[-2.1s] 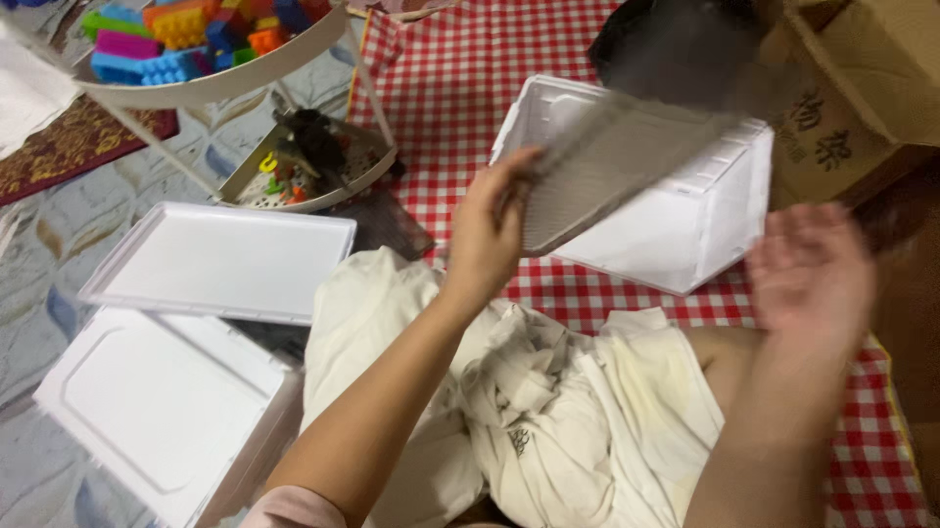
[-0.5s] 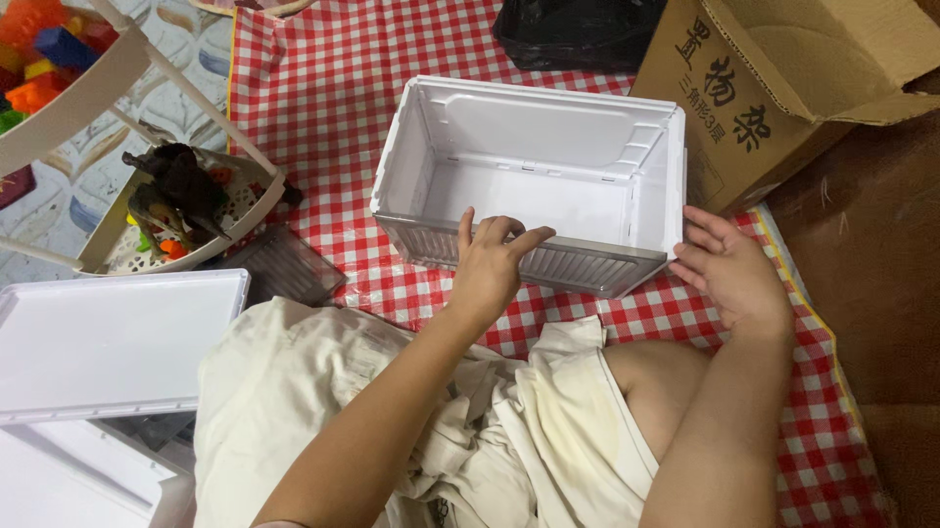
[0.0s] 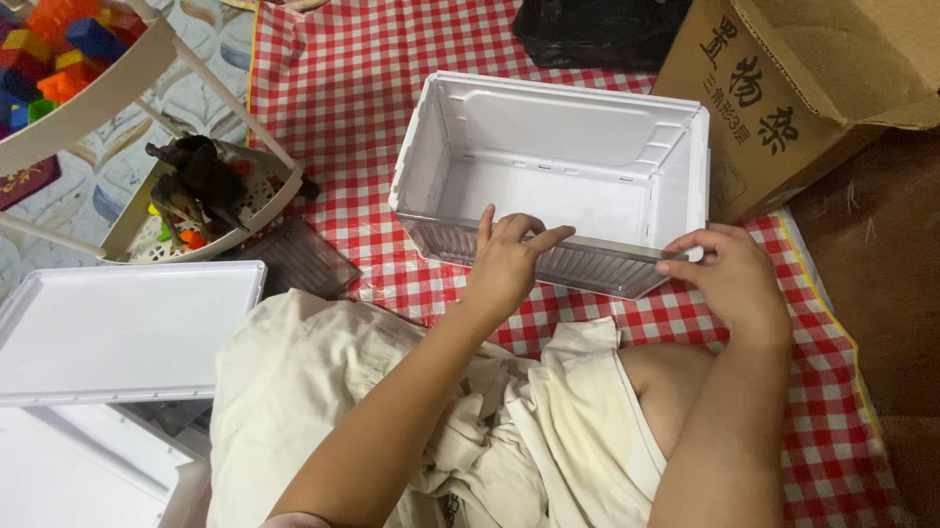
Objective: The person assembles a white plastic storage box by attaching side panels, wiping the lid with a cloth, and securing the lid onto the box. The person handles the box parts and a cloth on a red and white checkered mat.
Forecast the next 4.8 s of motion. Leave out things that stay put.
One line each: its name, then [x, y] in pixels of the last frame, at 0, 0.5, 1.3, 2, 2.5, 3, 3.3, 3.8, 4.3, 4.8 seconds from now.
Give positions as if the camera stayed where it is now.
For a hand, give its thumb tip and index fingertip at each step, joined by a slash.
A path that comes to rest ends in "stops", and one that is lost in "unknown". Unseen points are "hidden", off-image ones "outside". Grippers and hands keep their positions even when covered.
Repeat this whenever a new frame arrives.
ribbed translucent gray panel: [540, 258] [536, 255] [533, 264] [534, 251] [537, 248] [535, 244] [534, 243] [544, 244] [539, 241] [534, 238]
left hand: [522, 252]/[568, 230] [378, 212]/[404, 203] [405, 222]/[408, 194] [408, 215]/[409, 199] [405, 212]/[405, 198] [402, 208]/[406, 194] [405, 210]/[407, 195] [407, 212]/[408, 197] [424, 225]/[384, 176] [428, 229]/[410, 206]
right hand: [658, 271]/[671, 252] [659, 268]/[671, 254] [658, 268]/[666, 251] [660, 265]/[667, 251] [662, 261]/[670, 245] [662, 251]/[673, 236] [660, 248]/[671, 233] [674, 260]/[678, 234] [651, 268]/[720, 186] [634, 260]/[648, 235]

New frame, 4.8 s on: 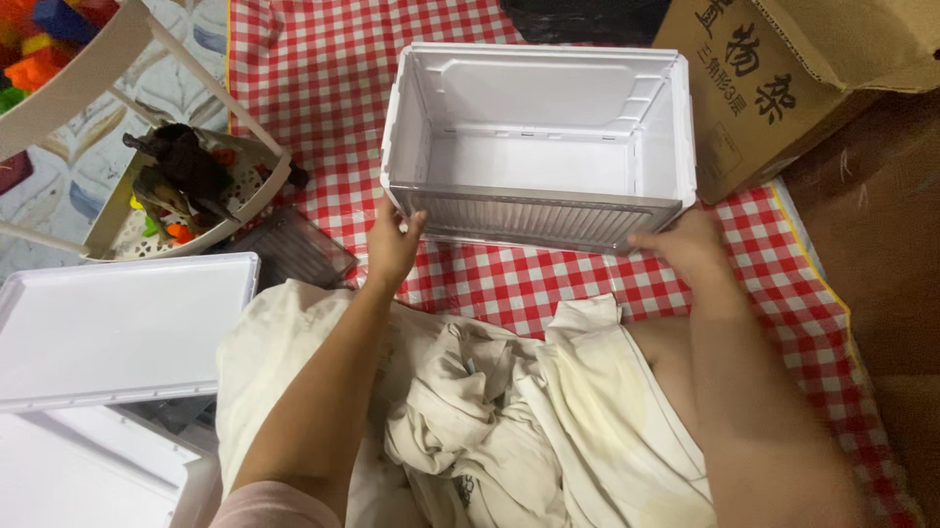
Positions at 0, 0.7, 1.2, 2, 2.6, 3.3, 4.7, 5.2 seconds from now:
left hand: [422, 215]/[402, 193] [428, 237]/[408, 216] [428, 237]/[402, 208] [424, 241]/[400, 204] [378, 180]/[380, 168] [374, 173]/[373, 167] [372, 184]/[381, 171] [401, 200]/[396, 184]
right hand: [633, 238]/[646, 212] [622, 245]/[641, 235] [621, 254]/[637, 248] [657, 258]/[671, 266] [440, 212]/[437, 180] [444, 215]/[413, 193] [434, 213]/[424, 198] [527, 174]/[540, 132]

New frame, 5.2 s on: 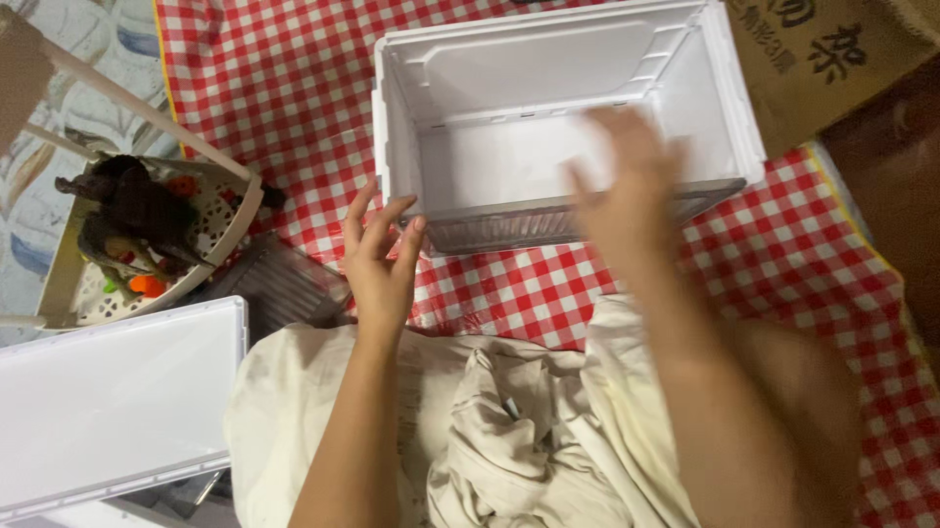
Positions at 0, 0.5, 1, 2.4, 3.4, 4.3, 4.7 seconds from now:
left hand: [422, 221]/[411, 201] [506, 207]/[514, 177] [679, 189]/[671, 177] [680, 192]/[670, 187] [415, 214]/[405, 216] [404, 202]/[390, 204] [394, 201]/[398, 201]
right hand: [571, 168]/[584, 116] [808, 157]/[796, 137] [779, 161]/[769, 151] [783, 163]/[764, 157] [749, 164]/[764, 154] [726, 169]/[752, 161] [704, 169]/[683, 178]

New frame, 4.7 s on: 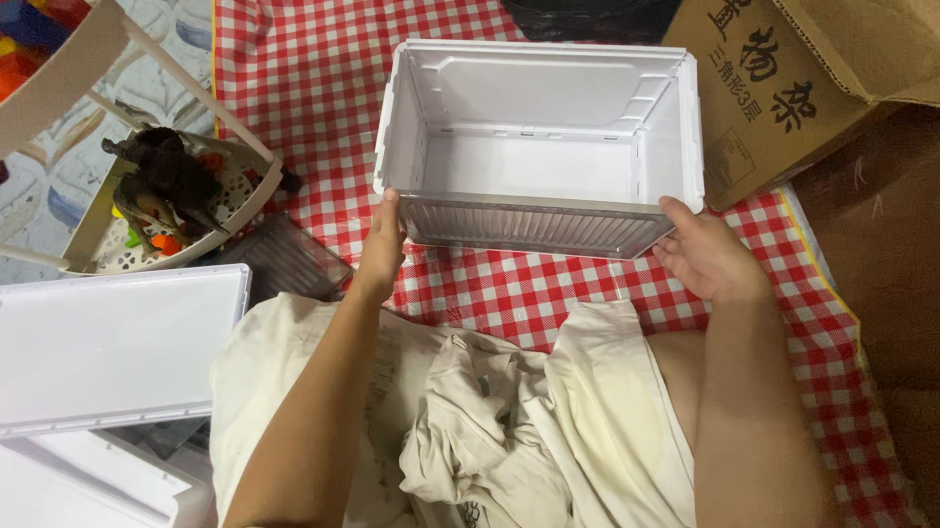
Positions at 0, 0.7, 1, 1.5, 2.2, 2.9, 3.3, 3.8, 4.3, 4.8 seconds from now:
ribbed translucent gray panel: [532, 224] [525, 226] [533, 226] [547, 223] [544, 219] [554, 231] stops
flat white embossed panel: [59, 487] [59, 487] [59, 487] [59, 487] [59, 487] [59, 487] [59, 487] [59, 487] outside outside
left hand: [387, 193]/[393, 197] [415, 248]/[404, 221] [420, 247]/[414, 231] [427, 250]/[422, 233] [435, 249]/[422, 237] [345, 261]/[328, 244] [171, 388]/[169, 371] outside outside outside
right hand: [667, 201]/[652, 210] [670, 197]/[659, 212] [679, 196]/[676, 202] [696, 191]/[681, 197] [697, 181]/[689, 198] [673, 188]/[745, 148] [501, 266]/[522, 210] [482, 321]/[481, 296] [469, 341]/[470, 329] [472, 341]/[473, 329]

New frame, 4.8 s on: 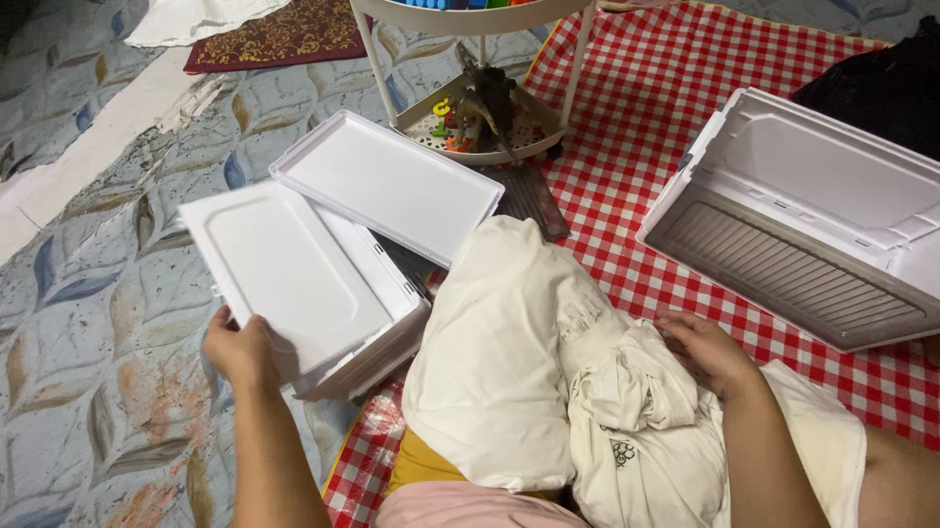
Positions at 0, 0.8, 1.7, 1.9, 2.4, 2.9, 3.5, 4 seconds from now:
flat white embossed panel: [279, 276] [383, 178] stops
white slotted plastic tray: [376, 287] [314, 280] [214, 257] [201, 209] [483, 284] [524, 316] [524, 313] [523, 322]
crumpled off-white cloth: [629, 393] [629, 393] [629, 393] [629, 392] [675, 306] [585, 385] [585, 362] [587, 331]
left hand: [256, 321]/[228, 309] [295, 300]/[269, 286] [178, 294]/[157, 298] [162, 273]/[142, 276] [404, 291]/[402, 282] [442, 304]/[452, 282] [437, 287]/[451, 276] [435, 285]/[452, 276]
right hand: [663, 321]/[657, 318] [661, 320]/[655, 318] [653, 329]/[652, 345] [649, 322]/[647, 348] [709, 258]/[720, 229] [434, 432]/[449, 371] [445, 370]/[451, 336] [468, 290]/[475, 268]

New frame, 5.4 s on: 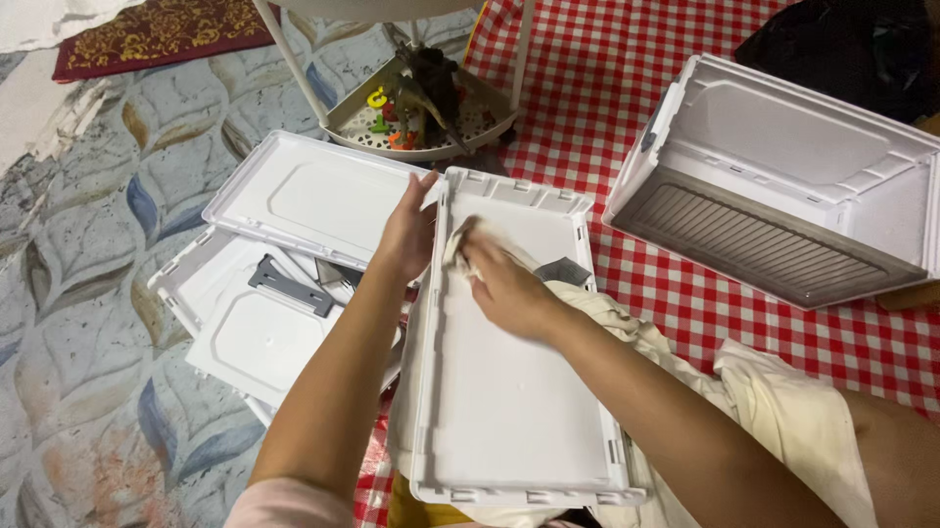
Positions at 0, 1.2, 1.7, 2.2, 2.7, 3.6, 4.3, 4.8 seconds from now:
white slotted plastic tray: [514, 337] [522, 356] [524, 360] stops
crumpled off-white cloth: [595, 311] [621, 302] [597, 299] [618, 298] [604, 299] [624, 291] [640, 310] [614, 300]
left hand: [416, 179]/[437, 174] [457, 211]/[449, 189] [461, 204]/[468, 192] [457, 208]/[459, 194] [463, 213]/[466, 194] stops
right hand: [477, 282]/[466, 247] [532, 252]/[538, 225] [471, 246]/[474, 219] [504, 231]/[507, 222] [477, 225]/[473, 210] [530, 240]/[509, 218] [549, 237]/[553, 230] [499, 232]/[492, 215]

